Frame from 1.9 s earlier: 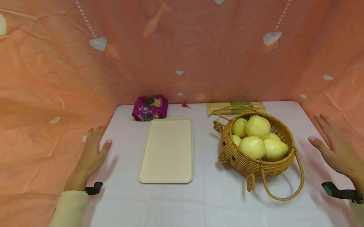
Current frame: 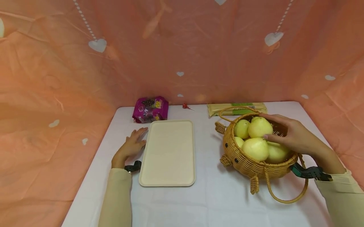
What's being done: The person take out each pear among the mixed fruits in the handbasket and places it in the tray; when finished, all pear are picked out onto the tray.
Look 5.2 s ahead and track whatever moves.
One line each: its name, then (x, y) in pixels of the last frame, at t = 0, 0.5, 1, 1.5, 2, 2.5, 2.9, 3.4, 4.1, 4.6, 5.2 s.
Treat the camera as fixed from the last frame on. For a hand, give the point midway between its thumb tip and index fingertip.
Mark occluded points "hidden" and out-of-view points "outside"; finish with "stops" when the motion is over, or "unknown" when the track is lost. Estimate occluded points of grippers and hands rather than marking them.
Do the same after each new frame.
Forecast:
pale yellow pear: (260, 128) (279, 125) (254, 131) (212, 131) (174, 122) (159, 115) (158, 121) (157, 125) stops
right hand: (260, 127) (278, 124) (255, 132) (210, 132) (171, 122) (157, 113) (155, 118) (153, 123) (160, 135) (205, 161) (292, 162)

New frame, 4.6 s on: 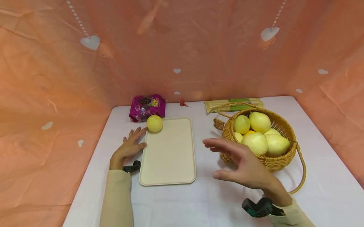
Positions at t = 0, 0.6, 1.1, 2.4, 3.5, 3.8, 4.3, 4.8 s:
pale yellow pear: (254, 143) (254, 143) (254, 143) (260, 134) (194, 119) (177, 115) (167, 111) (170, 119)
right hand: (207, 158) (292, 155) (277, 143) (257, 133) (191, 119) (174, 113) (164, 110) (167, 116)

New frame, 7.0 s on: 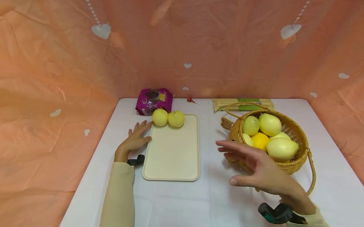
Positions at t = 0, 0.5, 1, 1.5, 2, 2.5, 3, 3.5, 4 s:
pale yellow pear: (282, 149) (282, 149) (282, 149) (278, 150) (275, 150) (284, 140) (270, 141) (226, 139) (189, 130)
right hand: (222, 160) (282, 151) (278, 146) (270, 149) (267, 150) (278, 142) (265, 142) (221, 139) (183, 130)

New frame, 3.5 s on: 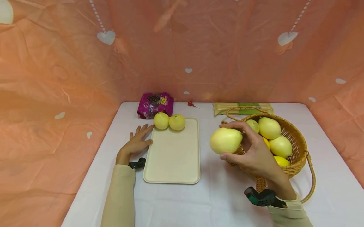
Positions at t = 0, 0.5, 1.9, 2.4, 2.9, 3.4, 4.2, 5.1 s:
pale yellow pear: (226, 141) (190, 132) (159, 136) stops
right hand: (221, 141) (184, 132) (155, 135) (156, 135) (173, 147) (237, 161) (270, 146) (245, 147)

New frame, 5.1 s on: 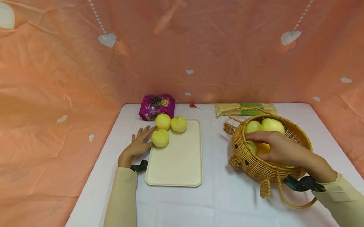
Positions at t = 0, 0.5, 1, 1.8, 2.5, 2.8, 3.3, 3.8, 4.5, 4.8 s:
pale yellow pear: (251, 148) (252, 148) (253, 147) (260, 147) (295, 148) (287, 145) (247, 140) (209, 136) (186, 137) (182, 138)
right hand: (248, 148) (248, 148) (247, 147) (253, 149) (291, 147) (284, 144) (244, 140) (206, 134) (183, 136) (179, 136)

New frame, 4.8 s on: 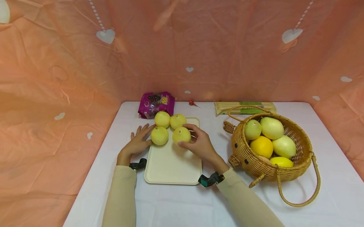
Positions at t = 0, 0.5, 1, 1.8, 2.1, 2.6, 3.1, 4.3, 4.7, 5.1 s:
greenish-yellow pear: (253, 129) (253, 129) (253, 129) (253, 129) (253, 129) (253, 129) (253, 129) (249, 140) (250, 143) (259, 141)
right hand: (178, 134) (174, 135) (173, 133) (178, 137) (191, 152) (254, 174) (282, 148) (246, 143) (245, 148) (254, 141)

